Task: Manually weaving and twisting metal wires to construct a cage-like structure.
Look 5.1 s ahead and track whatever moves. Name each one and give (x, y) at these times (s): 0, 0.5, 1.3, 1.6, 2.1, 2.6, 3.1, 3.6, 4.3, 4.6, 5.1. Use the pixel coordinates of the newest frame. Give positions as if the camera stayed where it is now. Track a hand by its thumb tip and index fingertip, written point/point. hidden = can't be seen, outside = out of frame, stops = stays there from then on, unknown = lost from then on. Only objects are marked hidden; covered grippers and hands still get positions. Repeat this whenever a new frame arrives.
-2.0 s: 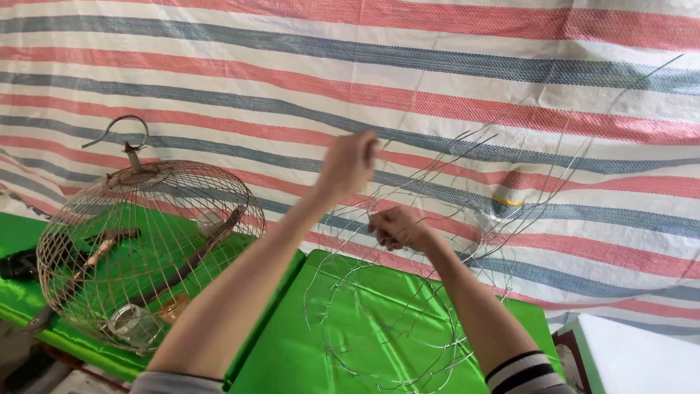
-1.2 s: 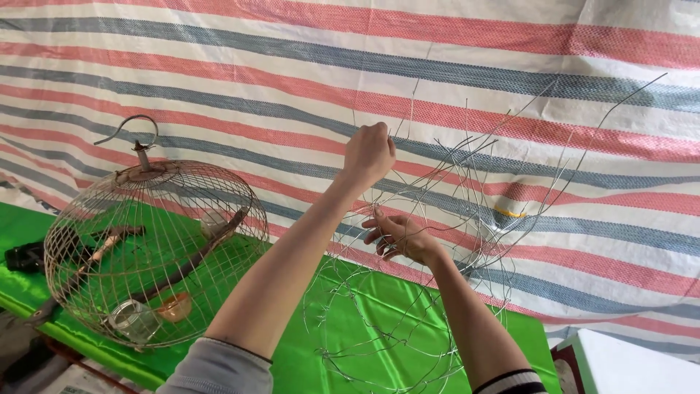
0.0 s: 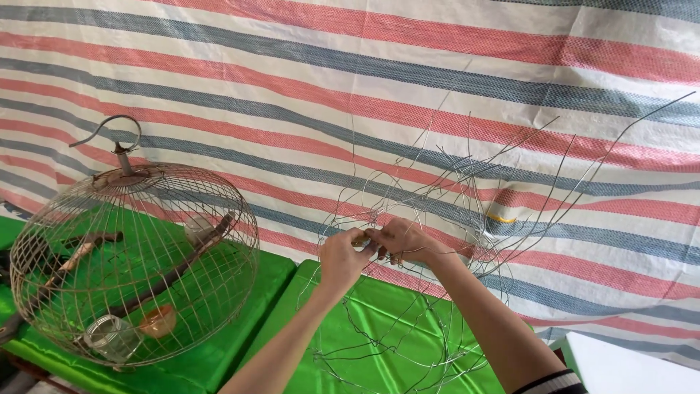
left hand: (377, 244)/(371, 241) (382, 241)/(375, 233) (342, 234)/(341, 229) (303, 279)/(301, 284) (295, 295)/(300, 295) (293, 314)/(311, 311) (320, 328)/(314, 316) (327, 332)/(319, 317) (318, 338)/(312, 320) (313, 341)/(307, 318) (345, 282)/(325, 253)
right hand: (371, 233)/(376, 254) (372, 227)/(376, 235) (501, 287)/(508, 255) (455, 269)/(486, 219) (455, 272)/(492, 229) (507, 344)/(508, 331) (446, 366)/(452, 350) (447, 369)/(448, 355) (444, 371)/(452, 357) (447, 385)/(463, 352) (487, 241)/(499, 217)

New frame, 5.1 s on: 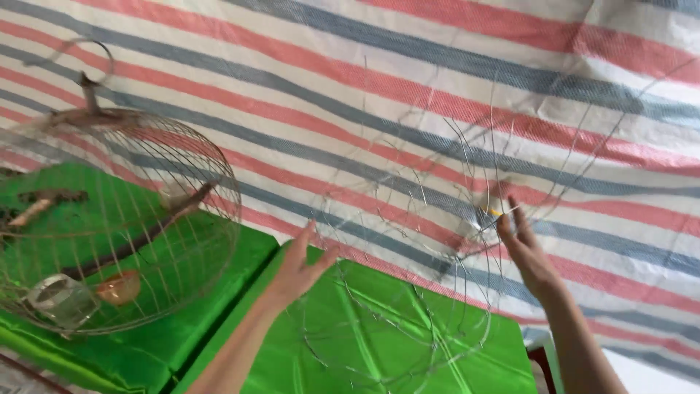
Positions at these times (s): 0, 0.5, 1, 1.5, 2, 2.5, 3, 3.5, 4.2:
unfinished silver wire cage frame: (405, 268) (390, 262) (392, 272) (393, 273) (395, 274) (391, 254) (391, 259) (399, 268) (383, 272)
left hand: (339, 249)/(316, 220) (326, 235)/(319, 245) (311, 235)/(310, 232) (335, 219)/(322, 225) (342, 205)/(347, 192) (366, 162)/(366, 133) (362, 156)/(363, 135) (360, 168)/(347, 158) (268, 319)/(254, 298)
right hand: (498, 216)/(508, 195) (476, 203)/(472, 188) (444, 241)/(471, 196) (443, 236)/(471, 194) (451, 235)/(476, 199) (451, 237)/(476, 198) (446, 240)/(474, 201) (490, 256)/(532, 214) (439, 383)/(465, 367)

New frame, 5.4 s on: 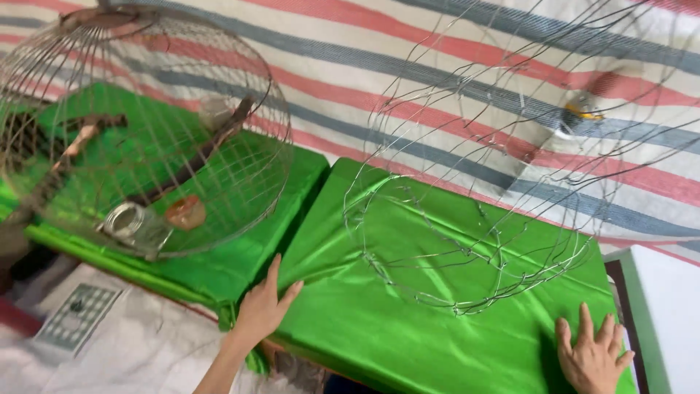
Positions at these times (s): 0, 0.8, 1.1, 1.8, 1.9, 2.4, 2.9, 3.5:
left hand: (299, 284)/(278, 255) (314, 258)/(290, 234) (329, 250)/(304, 225) (330, 210)/(322, 192) (334, 214)/(323, 195) (320, 224)/(308, 206) (339, 205)/(332, 188) (336, 192)/(325, 168)
right hand: (556, 320)/(581, 303) (547, 320)/(573, 299) (546, 325)/(574, 304) (575, 284)/(602, 269) (560, 284)/(585, 267) (550, 284)/(574, 264) (565, 284)/(595, 276) (570, 282)/(593, 269)

